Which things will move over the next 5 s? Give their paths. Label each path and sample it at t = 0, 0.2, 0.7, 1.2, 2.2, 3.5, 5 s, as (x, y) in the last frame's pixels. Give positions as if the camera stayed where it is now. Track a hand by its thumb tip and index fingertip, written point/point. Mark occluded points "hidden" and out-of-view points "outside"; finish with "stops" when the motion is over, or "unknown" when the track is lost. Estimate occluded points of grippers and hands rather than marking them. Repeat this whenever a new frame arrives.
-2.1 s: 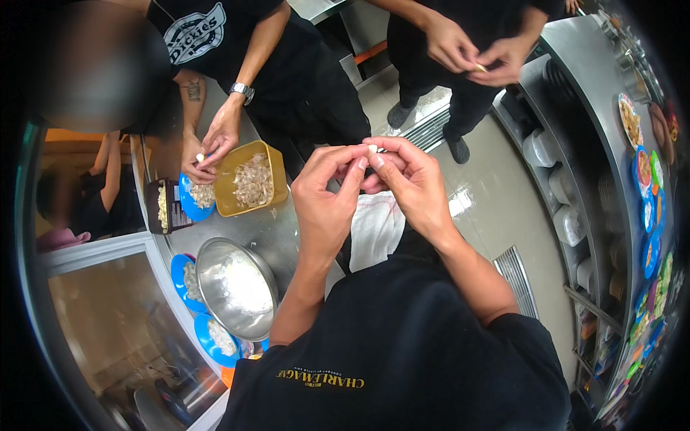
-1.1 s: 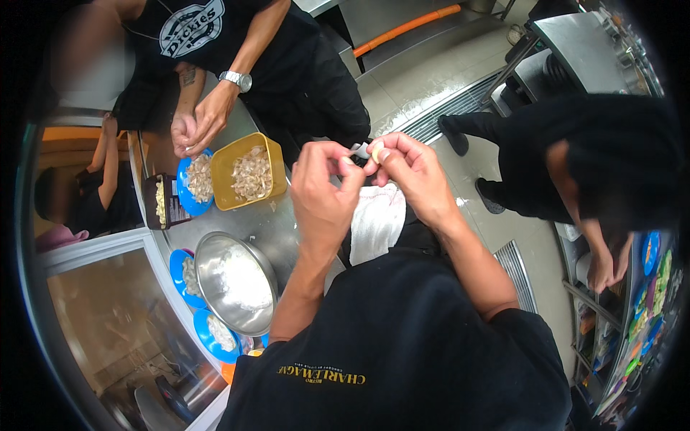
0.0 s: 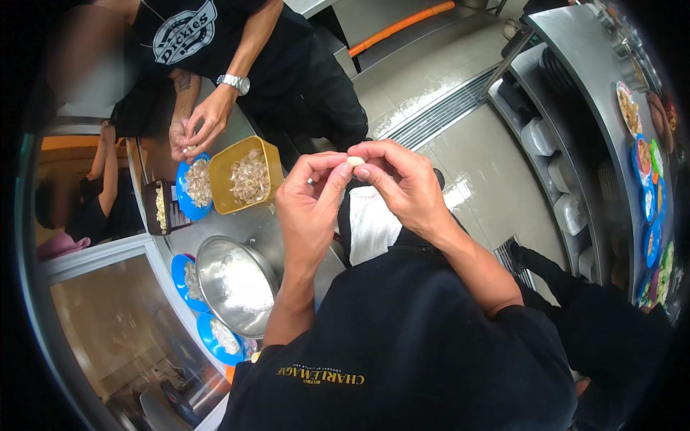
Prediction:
pale garlic clove: (355, 161) (363, 160) (364, 166) (365, 166) (367, 160) (370, 169) (363, 155)
left hand: (349, 166)/(348, 158) (352, 166)/(349, 161) (357, 176)/(353, 163) (359, 173)/(355, 163) (226, 179)/(220, 175) (357, 179)/(347, 173) (365, 163)/(354, 156)
right hand: (360, 167)/(356, 152) (364, 170)/(356, 149) (370, 171)/(354, 154) (369, 172)/(361, 154) (375, 165)/(369, 150) (365, 173)/(363, 164) (378, 161)/(365, 146)

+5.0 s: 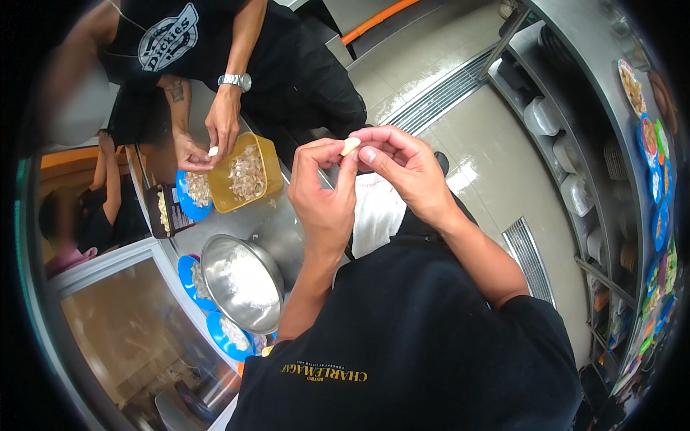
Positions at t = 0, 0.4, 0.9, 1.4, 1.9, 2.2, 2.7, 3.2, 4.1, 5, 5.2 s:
pale garlic clove: (350, 145) (366, 142) (369, 144) (367, 143) (364, 148) (363, 146) (348, 158) (346, 154) (345, 154) (358, 144) (357, 148)
left hand: (354, 153)/(342, 148) (362, 160)/(353, 149) (360, 156)/(356, 148) (358, 158)/(351, 155) (222, 173)/(220, 175) (229, 166)/(222, 160) (349, 162)/(345, 144) (343, 158)/(341, 136) (339, 156)/(345, 135) (351, 151)/(351, 142) (350, 151)/(350, 143)
right hand: (365, 151)/(353, 136) (380, 140)/(361, 133) (382, 143)/(363, 133) (370, 153)/(360, 132) (372, 153)/(354, 132) (367, 157)/(357, 136) (358, 166)/(359, 151) (356, 165)/(356, 151) (355, 165)/(358, 157) (361, 155)/(373, 150) (361, 159)/(370, 154)

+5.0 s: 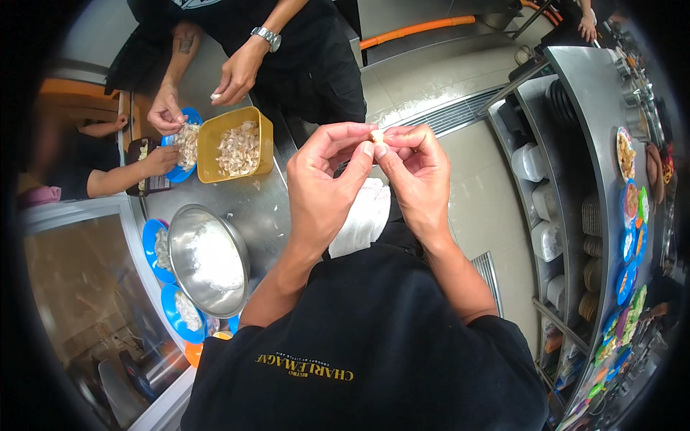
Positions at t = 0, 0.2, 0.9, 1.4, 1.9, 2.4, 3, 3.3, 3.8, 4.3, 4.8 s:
pale garlic clove: (377, 137) (376, 140) (387, 131) (388, 130) (384, 132) (379, 138) (371, 136) (369, 141) (368, 149) (373, 144) (364, 147)
left hand: (369, 141)/(372, 132) (368, 141)/(370, 134) (381, 136)/(378, 125) (378, 136)/(374, 128) (370, 130)/(365, 130) (236, 130)/(235, 131) (265, 129)/(261, 117) (350, 153)/(352, 141) (353, 155)/(352, 146) (355, 147)/(350, 143) (343, 143)/(341, 145)
right hand: (377, 148)/(390, 146) (376, 151)/(387, 149) (385, 140)/(398, 118) (384, 141)/(395, 118) (384, 141)/(387, 124) (385, 142)/(377, 130) (373, 146)/(367, 129) (376, 148)/(369, 129) (377, 154)/(371, 136) (376, 151)/(370, 131) (372, 150)/(367, 125)

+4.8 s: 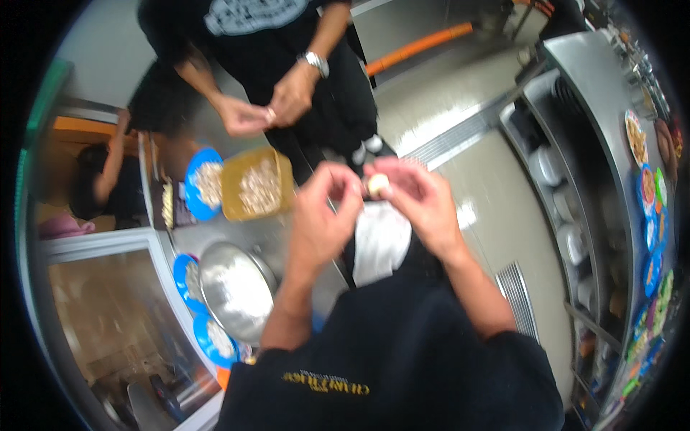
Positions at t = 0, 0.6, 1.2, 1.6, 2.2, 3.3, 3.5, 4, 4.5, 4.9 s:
pale garlic clove: (377, 184) (381, 170) (371, 179) (327, 192) hidden hidden hidden hidden hidden hidden
pale garlic clove: hidden hidden hidden hidden hidden hidden hidden (197, 193) (273, 181) (320, 177)
left hand: (358, 182)/(356, 184) (250, 180)/(250, 181) (272, 179)/(268, 174) (325, 195)/(320, 186) (169, 185)/(169, 183) (213, 197)/(210, 192) (215, 191)/(206, 185) (201, 190)/(200, 191) (260, 183)/(263, 172) (306, 174)/(316, 170)
right hand: (385, 187)/(378, 163) (387, 172)/(380, 158) (378, 174)/(374, 170) (341, 186)/(337, 188) (458, 197)/(454, 196) (439, 193)/(435, 192) (442, 193)/(438, 192) (428, 190)/(424, 189) (316, 189)/(309, 191) (316, 180)/(324, 185)

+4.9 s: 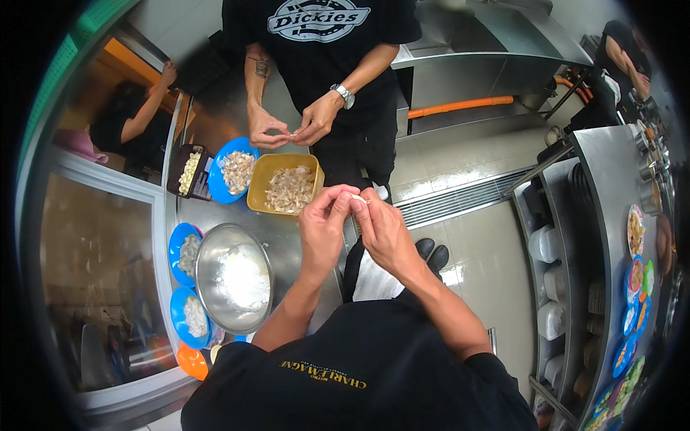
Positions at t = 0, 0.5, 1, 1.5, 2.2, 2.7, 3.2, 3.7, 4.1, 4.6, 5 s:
pale garlic clove: (358, 198) (355, 193) (354, 191) (359, 196) (377, 195) (410, 162) (362, 169) (331, 173) (330, 174) (330, 201) (333, 197)
left hand: (347, 192)/(355, 191) (267, 179)/(265, 171) (342, 184)/(339, 177) (349, 197)/(350, 193) (371, 200)/(375, 200) (405, 166)/(407, 171) (357, 171)/(361, 175) (325, 177)/(327, 180) (325, 183)/(333, 184) (326, 204)/(332, 208) (330, 202)/(332, 203)
right hand: (356, 200)/(359, 206) (365, 194)/(350, 204) (357, 199)/(352, 200) (364, 201)/(353, 195) (381, 196)/(374, 186) (408, 164)/(399, 158) (362, 171)/(353, 167) (328, 178)/(320, 175) (333, 177)/(328, 175) (330, 203)/(327, 197) (332, 193)/(329, 197)

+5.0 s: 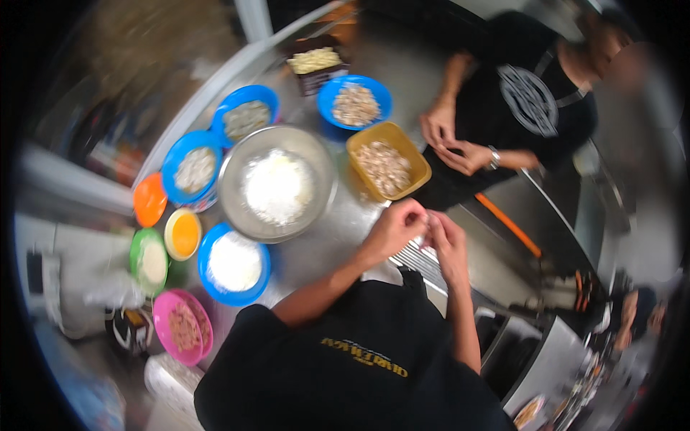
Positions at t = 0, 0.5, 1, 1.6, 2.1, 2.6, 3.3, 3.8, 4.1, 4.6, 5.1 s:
pale garlic clove: (429, 219) (434, 209) (426, 218) (419, 212) (415, 206) (378, 178) (373, 192) (393, 197) (417, 205) (433, 213) (416, 197)
left hand: (426, 220)/(423, 220) (387, 166)/(383, 166) (415, 191)/(415, 183) (420, 217)/(421, 210) (414, 208)/(418, 199) (376, 182)/(375, 173) (384, 192)/(382, 184) (392, 197)/(391, 190) (415, 202)/(417, 196) (436, 214)/(438, 206) (417, 198)/(422, 190)
right hand: (434, 217)/(423, 213) (443, 208)/(430, 202) (430, 223)/(425, 219) (422, 213)/(420, 219) (426, 212)/(424, 213) (401, 166)/(402, 167) (393, 205)/(395, 202) (400, 212)/(403, 214) (426, 215)/(425, 218) (435, 221)/(438, 227) (427, 206)/(423, 207)

